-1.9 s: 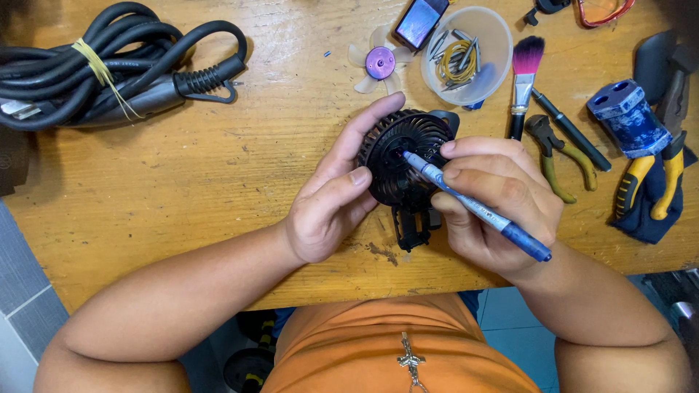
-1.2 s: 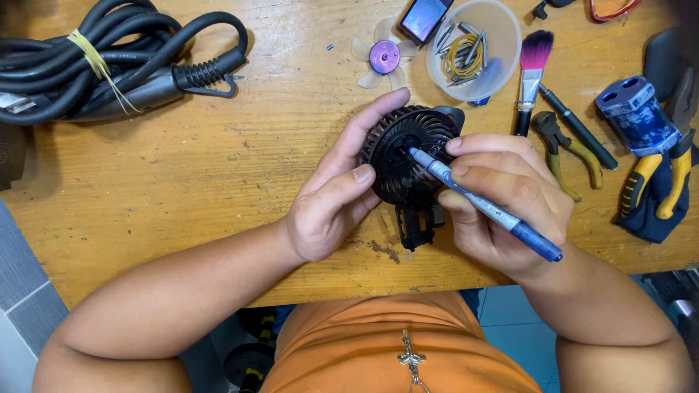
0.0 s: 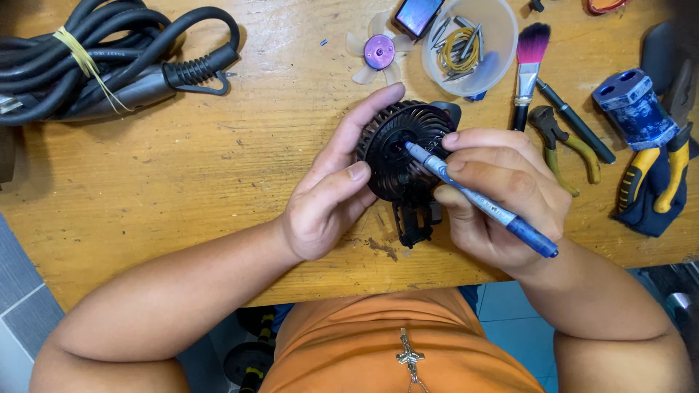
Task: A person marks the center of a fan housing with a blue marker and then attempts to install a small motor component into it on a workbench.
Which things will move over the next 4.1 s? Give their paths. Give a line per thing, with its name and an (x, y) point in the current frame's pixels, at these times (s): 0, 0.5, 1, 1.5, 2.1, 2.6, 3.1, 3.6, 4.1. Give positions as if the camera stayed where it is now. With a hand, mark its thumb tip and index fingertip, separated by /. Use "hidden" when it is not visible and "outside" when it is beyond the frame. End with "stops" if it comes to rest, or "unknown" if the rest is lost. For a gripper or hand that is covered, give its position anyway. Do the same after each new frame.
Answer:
left hand: (367, 169)/(399, 92) (368, 171)/(398, 91) (367, 175)/(398, 92) (367, 176)/(400, 93) (369, 176)/(401, 95) (370, 177)/(400, 96) (370, 176)/(400, 95) (373, 181)/(399, 100) (372, 182)/(400, 99)

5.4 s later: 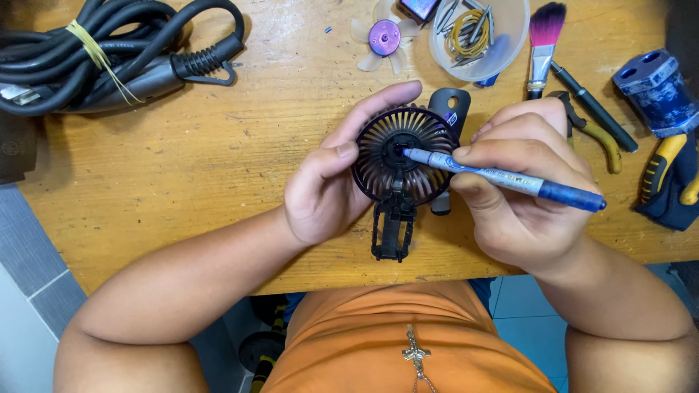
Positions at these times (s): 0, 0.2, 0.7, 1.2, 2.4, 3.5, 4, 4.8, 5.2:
blue marker pen: (503, 178) (501, 181) (512, 189) (477, 228) (516, 210) (623, 127) (625, 175) (649, 110) (528, 140)
black round fan housing: (402, 165) (401, 165) (411, 163) (415, 155) (417, 178) (377, 126) (385, 147) (423, 205) (423, 205)
small silver motor with black end cap: (440, 203) (440, 203) (440, 203) (440, 203) (440, 203) (440, 203) (518, 179) (506, 137) (426, 168)
left hand: (356, 148)/(414, 87) (355, 146)/(416, 89) (368, 162)/(412, 89) (408, 194)/(408, 102) (390, 170)/(408, 88) (314, 85)/(394, 83) (342, 109)/(395, 80) (390, 164)/(395, 124) (419, 178)/(426, 144)
right hand: (454, 180)/(459, 159) (455, 185)/(458, 162) (466, 190)/(469, 164) (435, 217)/(444, 188) (470, 210)/(466, 185) (552, 134)/(558, 127) (514, 193)/(575, 184) (493, 165)/(586, 133) (415, 191)/(462, 165)

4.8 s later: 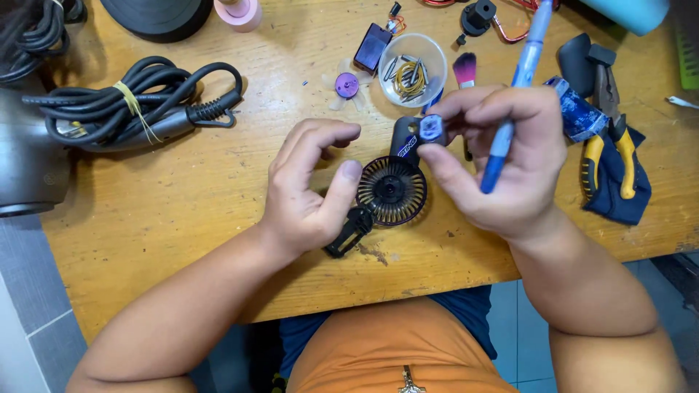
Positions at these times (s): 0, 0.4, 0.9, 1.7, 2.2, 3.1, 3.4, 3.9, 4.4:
blue marker pen: (517, 94) (450, 132) (513, 156) (529, 110) (498, 132) (492, 196) (497, 199) (497, 197) (487, 203)
small silver motor with black end cap: (431, 129) (378, 166) (363, 146) (358, 140) (364, 151) (371, 165) stops
left hand: (351, 163)/(353, 133) (378, 178)/(380, 149) (367, 166)/(360, 141) (365, 158)/(356, 128) (369, 168)/(363, 139) (374, 178)/(371, 152) stops
right hand: (428, 153)/(483, 116) (377, 189)/(405, 156) (473, 153)/(488, 128) (556, 108)/(532, 93) (476, 134)/(476, 112) (439, 192)/(436, 176) (442, 197)/(439, 177) (443, 190)/(441, 175) (436, 198)/(434, 179)

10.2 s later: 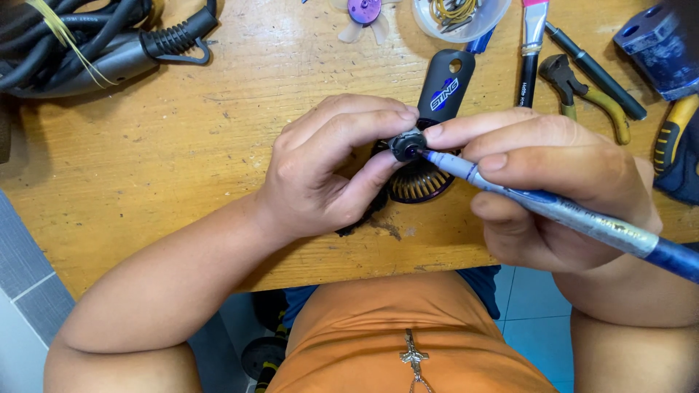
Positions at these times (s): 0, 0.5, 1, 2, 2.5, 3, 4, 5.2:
blue marker pen: (571, 214) (567, 215) (567, 214) (569, 200) (569, 198) (571, 198) (558, 215) (558, 219)
small silver motor with black end cap: (407, 145) (406, 144) (407, 144) (407, 144) (406, 144) (406, 145) (387, 143) (400, 149)
left hand: (395, 151)/(406, 120) (395, 151)/(404, 121) (394, 149)/(403, 119) (395, 151)/(406, 120) (396, 152)/(407, 121) (394, 152)/(406, 119) (393, 156)/(405, 97) (393, 159)/(420, 102)
right hand: (490, 208)/(487, 168) (487, 210)/(486, 172) (487, 207)/(487, 173) (488, 196)/(488, 165) (492, 195)/(491, 163) (494, 196)/(496, 161) (494, 179)/(497, 166) (479, 210)/(477, 179)

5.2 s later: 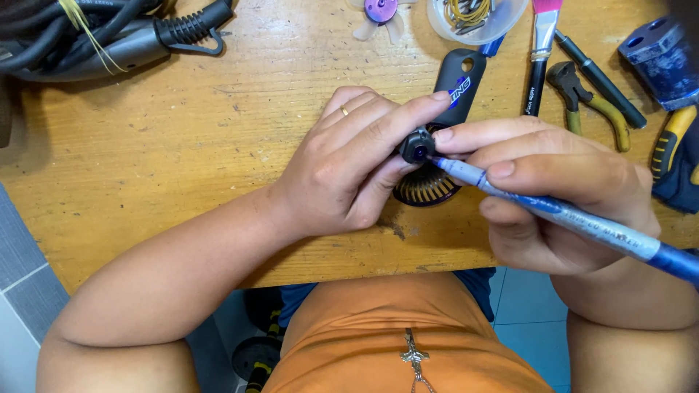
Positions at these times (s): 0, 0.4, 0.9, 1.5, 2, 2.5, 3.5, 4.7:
blue marker pen: (573, 218) (575, 220) (574, 218) (572, 219) (604, 174) (590, 172) (579, 217) (569, 222)
small silver motor with black end cap: (417, 146) (419, 148) (418, 148) (417, 147) (394, 109) (396, 121) (419, 144) (422, 147)
left hand: (409, 156)/(438, 100) (412, 157)/(439, 102) (411, 157)/(437, 99) (412, 154)/(439, 97) (396, 135)/(405, 89) (393, 139)/(409, 116) (423, 161)/(423, 126) (422, 155)/(423, 137)
right hand: (494, 208)/(494, 177) (496, 207)/(497, 177) (496, 208)/(497, 173) (492, 211)/(493, 178) (550, 171)/(555, 134) (519, 167)/(527, 128) (490, 204)/(497, 170) (485, 206)/(485, 178)

